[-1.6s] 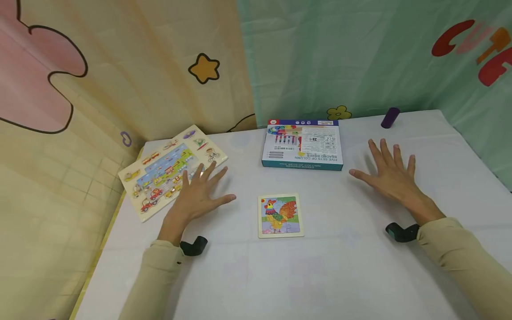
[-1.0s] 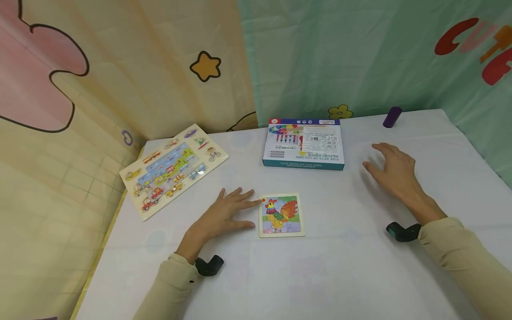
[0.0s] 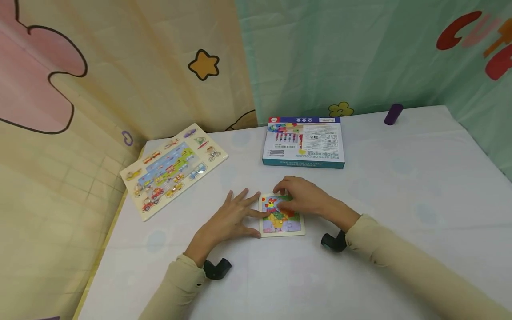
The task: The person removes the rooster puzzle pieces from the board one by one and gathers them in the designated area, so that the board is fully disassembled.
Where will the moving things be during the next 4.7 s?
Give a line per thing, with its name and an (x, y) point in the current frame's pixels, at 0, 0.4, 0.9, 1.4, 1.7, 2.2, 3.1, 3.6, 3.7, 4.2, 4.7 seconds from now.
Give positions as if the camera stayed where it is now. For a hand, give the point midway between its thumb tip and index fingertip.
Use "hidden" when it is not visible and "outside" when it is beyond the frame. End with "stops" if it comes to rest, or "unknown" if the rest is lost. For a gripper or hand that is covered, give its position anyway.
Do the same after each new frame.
rooster head puzzle piece with red sun: (270, 203) (270, 203) (270, 203) (270, 203) (270, 203) (269, 202) (268, 203) (286, 198) (296, 198) (314, 197) (313, 197)
right hand: (275, 201) (268, 206) (268, 207) (268, 208) (268, 207) (268, 206) (265, 198) (288, 194) (294, 193) (314, 192) (314, 193)

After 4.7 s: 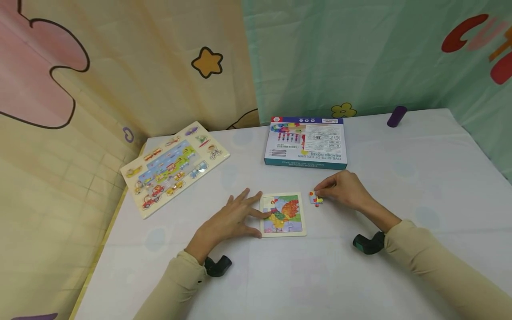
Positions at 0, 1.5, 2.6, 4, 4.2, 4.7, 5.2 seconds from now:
blue sky puzzle piece with red comb: (282, 202) (280, 203) (281, 201) (280, 201) (280, 201) (280, 200) (300, 199)
right hand: (316, 194) (280, 202) (271, 205) (276, 204) (276, 205) (275, 202) (297, 199)

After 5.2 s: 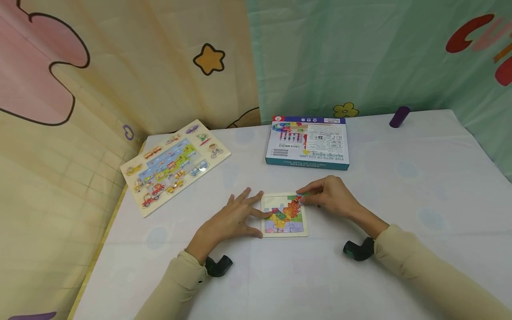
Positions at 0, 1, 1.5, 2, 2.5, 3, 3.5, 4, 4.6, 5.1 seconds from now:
blue sky puzzle piece with red comb: (302, 199) (331, 197) (331, 197) (331, 197) (335, 197) stops
right hand: (299, 199) (332, 198) (332, 197) (331, 197) (328, 188) (295, 192) (290, 197) stops

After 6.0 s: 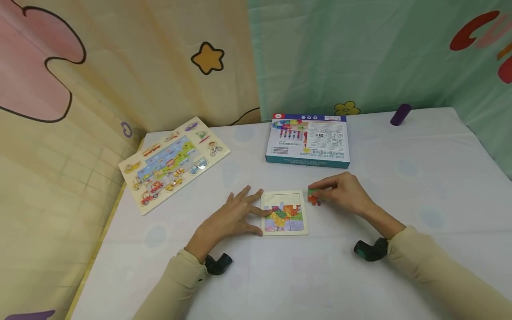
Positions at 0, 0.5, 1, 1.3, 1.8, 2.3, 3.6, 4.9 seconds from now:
green corner puzzle piece with orange tail: (314, 196) (343, 195) (352, 197) stops
right hand: (311, 192) (341, 190) (350, 193) (350, 193) (351, 193) (351, 193) (274, 214) (272, 213)

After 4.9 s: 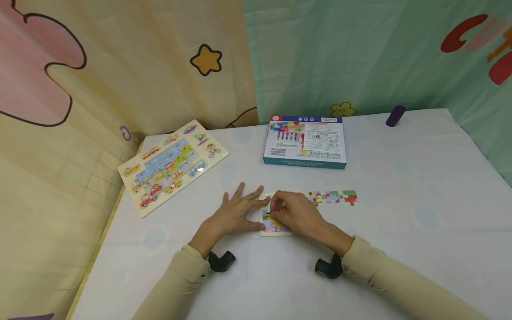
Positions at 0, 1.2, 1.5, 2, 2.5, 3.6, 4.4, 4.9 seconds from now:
lavender and green edge puzzle piece: (269, 213) (311, 213) (317, 214) (317, 213) (317, 214) hidden hidden hidden
right hand: (270, 214) (315, 212) (321, 211) (321, 211) (321, 212) (286, 211) stops

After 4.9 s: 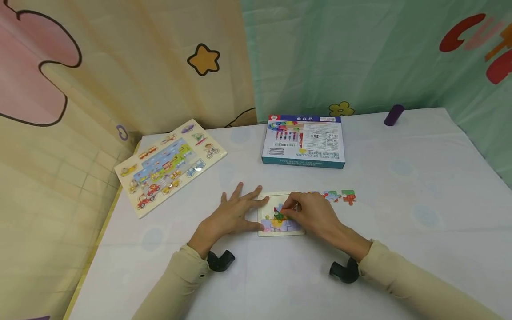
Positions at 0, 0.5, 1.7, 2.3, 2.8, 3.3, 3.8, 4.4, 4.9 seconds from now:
rooster body center puzzle piece: (280, 212) (284, 211) (333, 213) (334, 212) (334, 213) (334, 213) hidden hidden hidden
right hand: (281, 214) (286, 211) (337, 211) (339, 210) (336, 210) (336, 208) (303, 211) (293, 214) (294, 213)

